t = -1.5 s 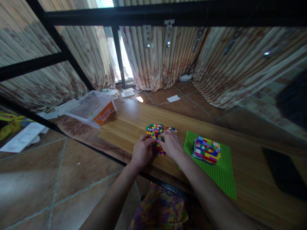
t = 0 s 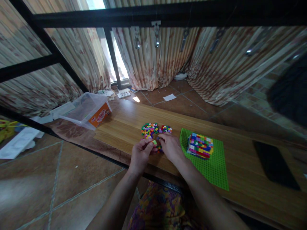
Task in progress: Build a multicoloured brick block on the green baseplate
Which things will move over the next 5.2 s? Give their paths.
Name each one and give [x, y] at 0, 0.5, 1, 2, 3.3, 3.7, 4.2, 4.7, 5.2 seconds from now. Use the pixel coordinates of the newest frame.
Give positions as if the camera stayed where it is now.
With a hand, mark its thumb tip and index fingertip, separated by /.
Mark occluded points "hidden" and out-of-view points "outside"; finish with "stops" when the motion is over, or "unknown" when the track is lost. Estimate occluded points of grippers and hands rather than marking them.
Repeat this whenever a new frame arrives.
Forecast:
left hand: [156, 143]/[154, 141] [160, 147]/[158, 146] [154, 137]/[157, 138] [146, 136]/[150, 132] [149, 155]/[148, 138] [151, 150]/[150, 137] [151, 151]/[150, 139] [149, 149]/[149, 138] [147, 147]/[148, 138]
right hand: [161, 139]/[156, 138] [157, 145]/[156, 146] [165, 139]/[163, 139] [166, 141]/[163, 139] [151, 139]/[151, 137] [153, 136]/[151, 133] [152, 137]/[150, 135] [154, 135]/[152, 136] [152, 137]/[150, 133]

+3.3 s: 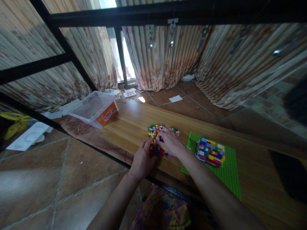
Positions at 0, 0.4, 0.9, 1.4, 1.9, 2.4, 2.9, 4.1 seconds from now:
small pink brick: hidden hidden hidden hidden hidden hidden [161, 137] [164, 147]
left hand: [155, 157]/[155, 140] [157, 152]/[157, 139] [157, 153]/[157, 141] [155, 151]/[156, 139] [154, 150]/[155, 140] [152, 147]/[154, 140] [161, 144]/[160, 136] [167, 148]/[163, 146]
right hand: [158, 141]/[157, 139] [159, 138]/[157, 135] [159, 139]/[156, 137] [161, 137]/[159, 138] [158, 139]/[156, 134] [157, 140]/[157, 137] [163, 138]/[159, 137] [168, 138]/[166, 136]

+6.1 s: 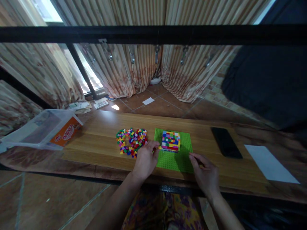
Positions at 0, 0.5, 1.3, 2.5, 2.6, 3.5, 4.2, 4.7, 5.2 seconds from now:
left hand: [157, 150]/[161, 147] [173, 145]/[176, 145] [177, 147]/[178, 146] [180, 146]/[179, 148] [180, 146]/[180, 148] [176, 154]/[178, 148] [137, 149]/[139, 146] [139, 144]/[140, 145] [175, 146]/[178, 144]
right hand: [191, 157]/[189, 156] [196, 155]/[192, 153] [196, 156]/[191, 154] [181, 141]/[180, 145] [180, 141]/[179, 145] [182, 140]/[180, 146] [182, 142]/[180, 143] [195, 154]/[193, 153] [195, 152]/[192, 152]

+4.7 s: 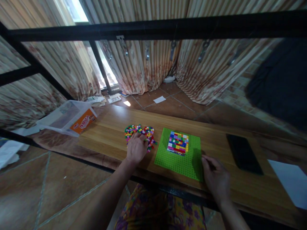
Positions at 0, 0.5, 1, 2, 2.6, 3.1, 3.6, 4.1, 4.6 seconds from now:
left hand: [145, 141]/[146, 141] [182, 148]/[186, 146] [184, 147]/[187, 145] [183, 152]/[186, 147] [170, 151]/[176, 142] [138, 161]/[141, 159] [148, 151]/[149, 151] [151, 150]/[150, 150] [158, 149]/[158, 149]

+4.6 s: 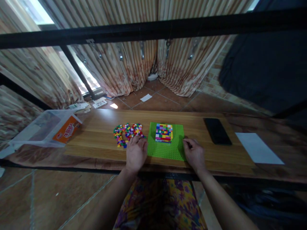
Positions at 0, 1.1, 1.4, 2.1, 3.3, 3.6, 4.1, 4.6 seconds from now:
left hand: [146, 143]/[147, 143] [169, 138]/[169, 140] [169, 139]/[169, 141] [169, 142]/[170, 140] [138, 146]/[139, 147] [144, 141]/[146, 141] [166, 135]/[168, 135] [166, 135]/[166, 133]

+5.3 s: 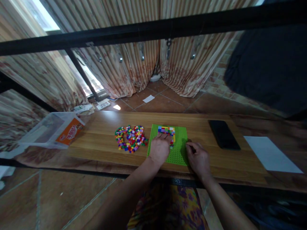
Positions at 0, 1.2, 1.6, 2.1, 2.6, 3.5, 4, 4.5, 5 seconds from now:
left hand: [168, 141]/[171, 140] [128, 142]/[128, 143] [136, 140]/[136, 141] [169, 138]/[170, 141] [169, 139]/[170, 142] [168, 142]/[172, 140] [169, 144]/[172, 140] [120, 153]/[121, 148] [128, 149]/[129, 145]

